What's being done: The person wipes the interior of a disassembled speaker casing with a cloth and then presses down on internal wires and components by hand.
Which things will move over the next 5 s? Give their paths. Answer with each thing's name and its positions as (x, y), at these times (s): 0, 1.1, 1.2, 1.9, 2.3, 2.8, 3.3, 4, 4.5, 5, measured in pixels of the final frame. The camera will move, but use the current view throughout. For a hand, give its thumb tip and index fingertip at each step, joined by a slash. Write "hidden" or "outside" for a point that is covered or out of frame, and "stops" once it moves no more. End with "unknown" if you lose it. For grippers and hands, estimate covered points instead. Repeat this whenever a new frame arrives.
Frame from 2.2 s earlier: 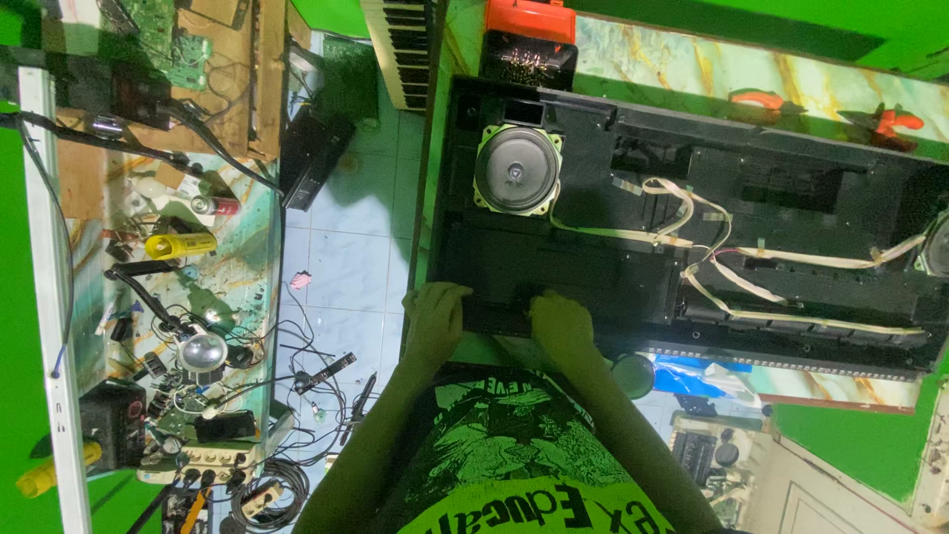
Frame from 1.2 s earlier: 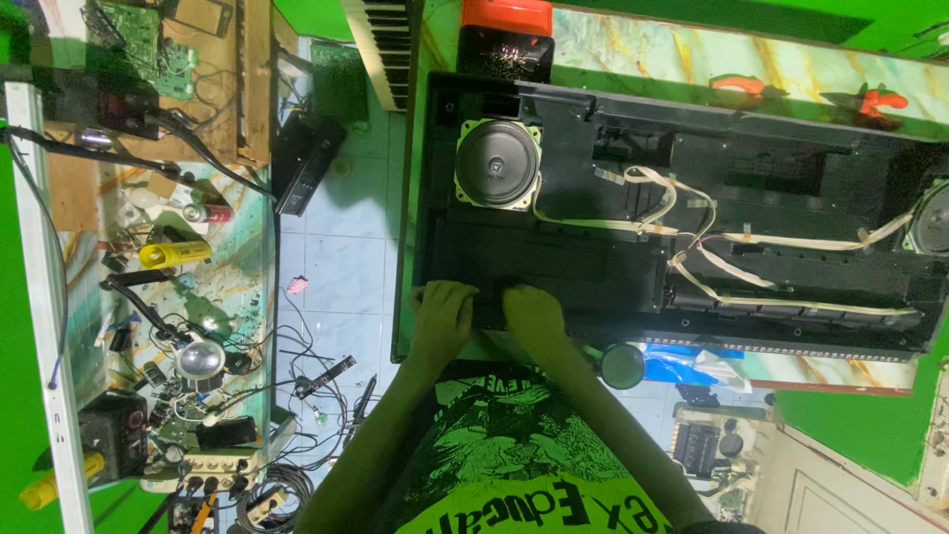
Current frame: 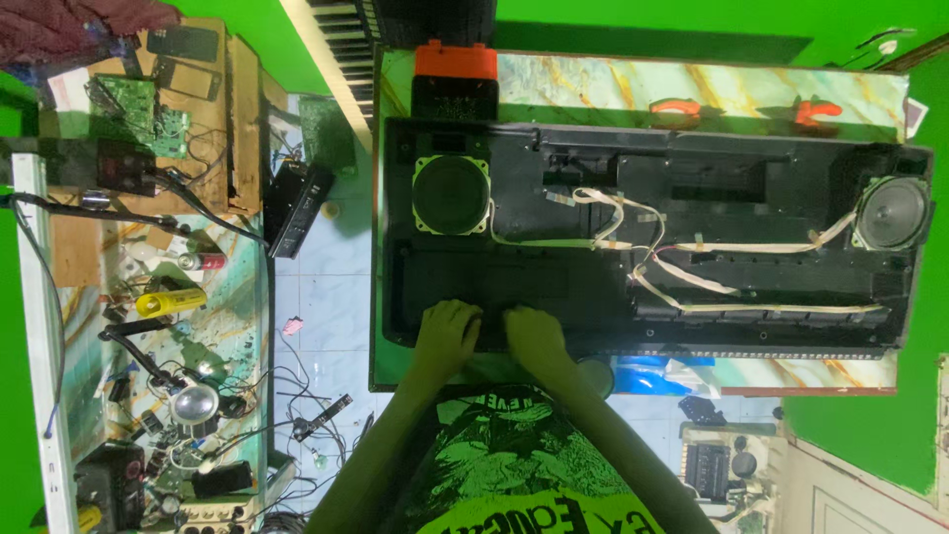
left hand: (476, 322)/(478, 311) (506, 320)/(508, 311) (509, 321)/(512, 311) (508, 318)/(512, 309) (506, 314)/(508, 309) (507, 312)/(510, 305) (507, 313)/(510, 305) (507, 312)/(509, 304) (511, 312)/(512, 303) (529, 321)/(530, 310)
right hand: (514, 332)/(513, 325) (526, 324)/(530, 323) (525, 324)/(528, 325) (525, 320)/(527, 317) (520, 313)/(519, 305) (546, 317)/(551, 313) (549, 322)/(553, 322) (538, 328)/(542, 325) (526, 325)/(531, 327) (564, 331)/(566, 332)

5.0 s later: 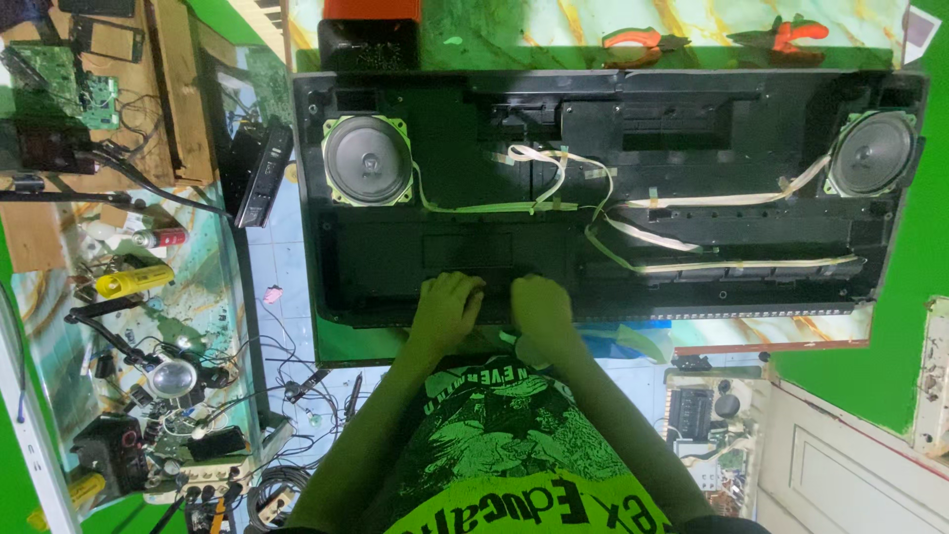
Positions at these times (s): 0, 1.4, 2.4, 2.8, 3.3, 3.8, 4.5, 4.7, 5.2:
small pale wiping cloth: hidden (528, 298) (557, 301) (532, 293) (561, 277) (554, 254) (557, 236) (564, 255) hidden
left hand: (478, 296)/(480, 284) (510, 297)/(511, 286) (522, 301)/(525, 289) (522, 299)/(525, 288) (537, 289)/(537, 277) (550, 277)/(551, 267) (546, 269)/(546, 261) (543, 268)/(544, 257) (529, 269)/(526, 249)
right hand: (523, 301)/(526, 302) (530, 308)/(535, 305) (559, 305)/(566, 301) (539, 306)/(541, 302) (560, 281)/(561, 278) (562, 266)/(559, 247) (560, 254)/(562, 245) (565, 264)/(565, 255) (535, 260)/(541, 254)

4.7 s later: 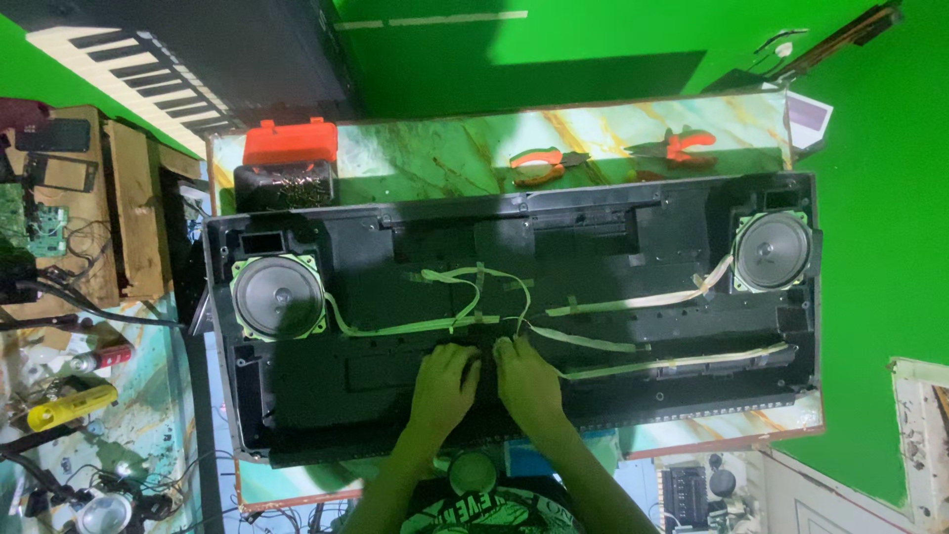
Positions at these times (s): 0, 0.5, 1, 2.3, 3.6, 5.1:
small pale wiping cloth: (498, 347) hidden hidden (494, 354) (490, 338) (497, 320)
left hand: (476, 365)/(476, 353) (463, 365)/(460, 345) (459, 366)/(454, 342) (479, 377)/(476, 352) (482, 365)/(479, 343) (483, 361)/(483, 341)
right hand: (500, 357)/(501, 347) (471, 355)/(476, 347) (467, 358)/(472, 348) (492, 363)/(497, 360) (494, 351)/(494, 343) (499, 330)/(498, 321)

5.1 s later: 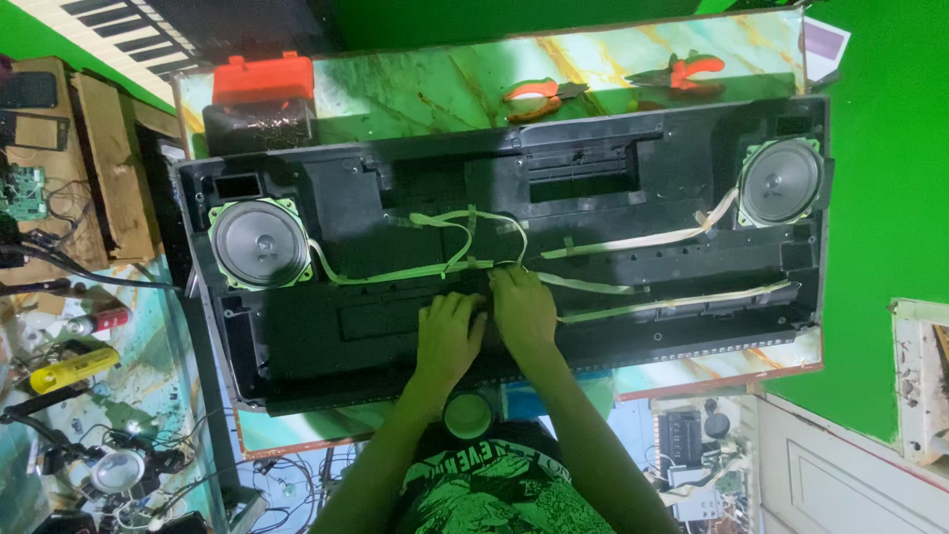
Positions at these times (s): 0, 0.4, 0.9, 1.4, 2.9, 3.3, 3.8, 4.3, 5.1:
small pale wiping cloth: (494, 276) (496, 280) (490, 290) (491, 336) (440, 355) (459, 351) (438, 357) (395, 367) hidden
left hand: (480, 318)/(479, 298) (483, 317)/(479, 299) (479, 324)/(476, 306) (468, 351)/(469, 331) (428, 362)/(428, 345) (417, 362)/(417, 347) (392, 366)/(396, 353) (382, 368)/(385, 356) (380, 363)/(382, 351)
right hand: (496, 286)/(494, 277) (501, 287)/(506, 283) (494, 302)/(493, 292) (496, 346)/(497, 345) (442, 359)/(444, 351) (465, 358)/(462, 352) (440, 362)/(443, 354) (392, 368)/(401, 362) (412, 368)/(413, 356)

